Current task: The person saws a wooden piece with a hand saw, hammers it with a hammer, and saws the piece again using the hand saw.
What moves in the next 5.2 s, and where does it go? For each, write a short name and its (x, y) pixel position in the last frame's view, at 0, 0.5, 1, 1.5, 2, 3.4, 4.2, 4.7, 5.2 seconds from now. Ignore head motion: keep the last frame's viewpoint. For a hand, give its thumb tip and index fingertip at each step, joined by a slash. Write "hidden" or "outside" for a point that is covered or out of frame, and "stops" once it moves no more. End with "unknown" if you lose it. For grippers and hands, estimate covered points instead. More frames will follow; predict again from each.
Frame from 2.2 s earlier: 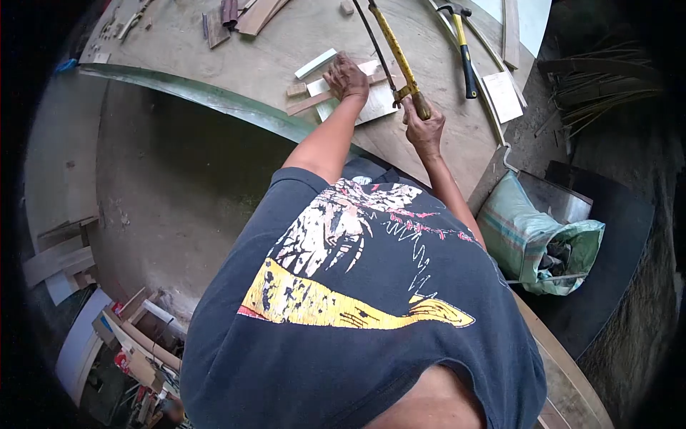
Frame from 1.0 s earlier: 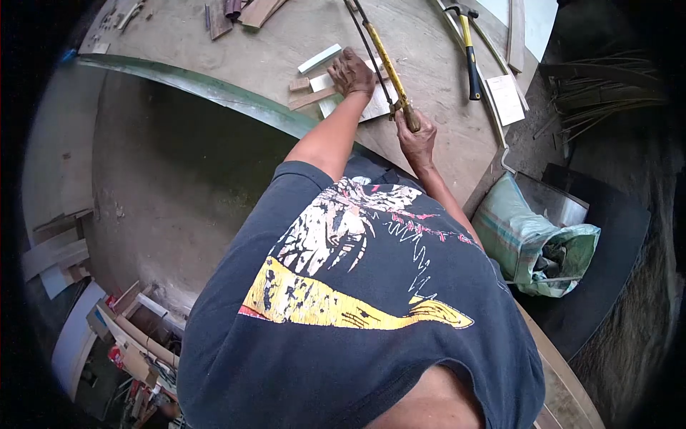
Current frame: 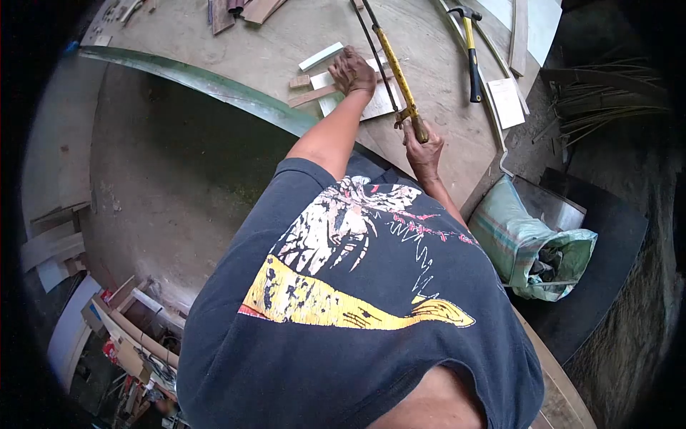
yellow hacksaw: (391, 62) (385, 66) (385, 59) (382, 65) (381, 37) (372, 36) (385, 56) (390, 71) (389, 68)
right hand: (406, 123)/(408, 128) (403, 125)/(406, 132) (401, 116)/(403, 121) (401, 125)/(409, 134) (390, 91)/(394, 97) (391, 100)/(396, 104) (401, 121)/(405, 128) (406, 143)/(409, 151) (404, 134)/(411, 145)

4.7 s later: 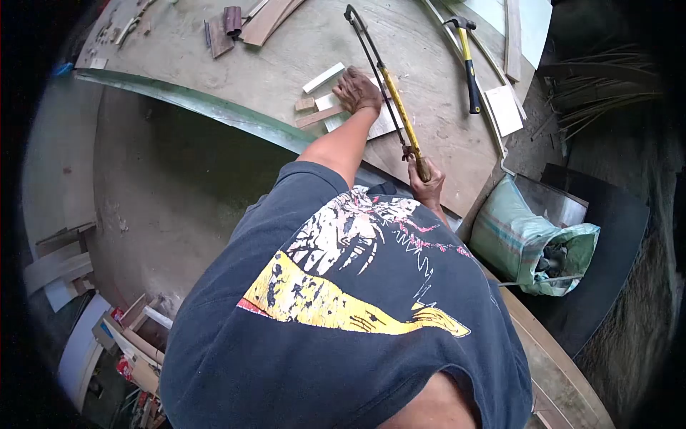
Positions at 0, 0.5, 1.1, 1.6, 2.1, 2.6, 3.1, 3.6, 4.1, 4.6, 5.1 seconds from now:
yellow hacksaw: (392, 91) (392, 89) (392, 88) (391, 88) (387, 79) (383, 68) (385, 73) (377, 55) (383, 72) (384, 57) (386, 77)
right hand: (412, 161)/(415, 168) (410, 153)/(417, 163) (410, 155)/(413, 161) (410, 154)/(413, 159) (406, 144)/(409, 147) (402, 129)/(408, 136) (403, 133)/(408, 139) (399, 114)/(403, 119) (404, 134)/(409, 140) (401, 116)/(404, 122) (405, 138)/(409, 143)

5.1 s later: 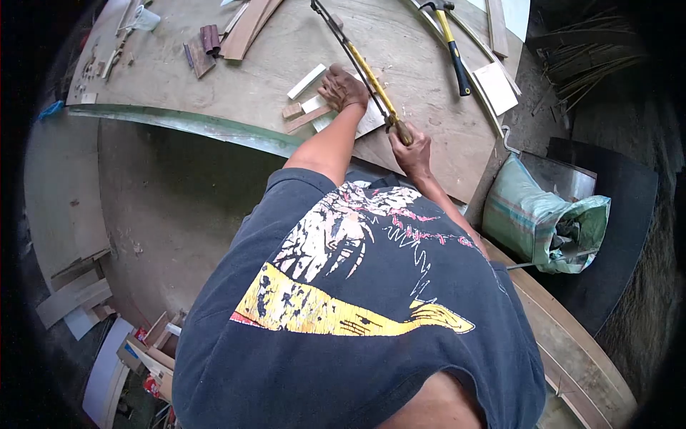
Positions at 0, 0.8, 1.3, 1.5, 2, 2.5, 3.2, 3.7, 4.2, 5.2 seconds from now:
yellow hacksaw: (366, 72) (356, 58) (355, 54) (359, 66) (359, 61) (348, 52) (359, 59) (355, 52) (359, 60) (373, 81)
right hand: (393, 131)/(399, 135) (381, 113)/(388, 118) (380, 109)/(386, 112) (388, 125)/(395, 127) (389, 118)/(395, 123) (377, 104)/(384, 106) (387, 115)/(393, 119) (383, 108)/(388, 111) (384, 113)/(390, 117) (402, 141)/(405, 142)

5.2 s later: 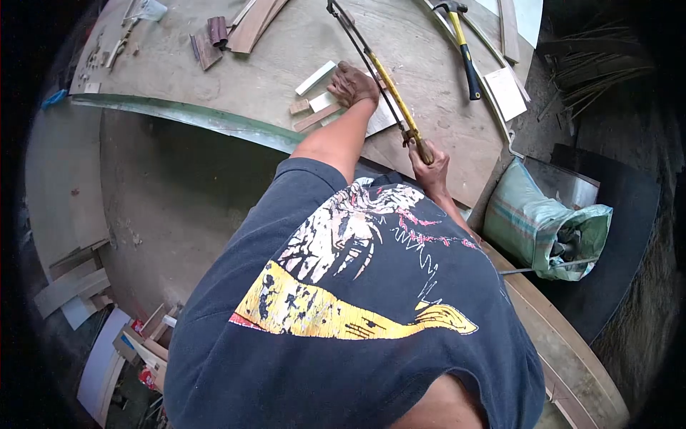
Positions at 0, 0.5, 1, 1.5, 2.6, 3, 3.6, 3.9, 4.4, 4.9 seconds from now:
yellow hacksaw: (385, 82) (382, 77) (370, 58) (382, 76) (370, 61) (385, 81) (377, 70) (381, 71) (373, 65) (383, 75)
left hand: (354, 72)/(348, 70) (355, 72)/(349, 69) (354, 71)/(349, 68) (356, 73)/(348, 68) (358, 71)/(349, 67) (355, 71)/(346, 68) (367, 72)/(346, 69) (354, 68)/(348, 68) stops
right hand: (411, 144)/(414, 145) (411, 143)/(417, 147) (395, 112)/(399, 112) (409, 135)/(414, 137) (398, 117)/(405, 121) (412, 142)/(419, 147) (406, 130)/(413, 134) (410, 125)/(417, 131) (400, 118)/(405, 122) (411, 135)/(416, 140)

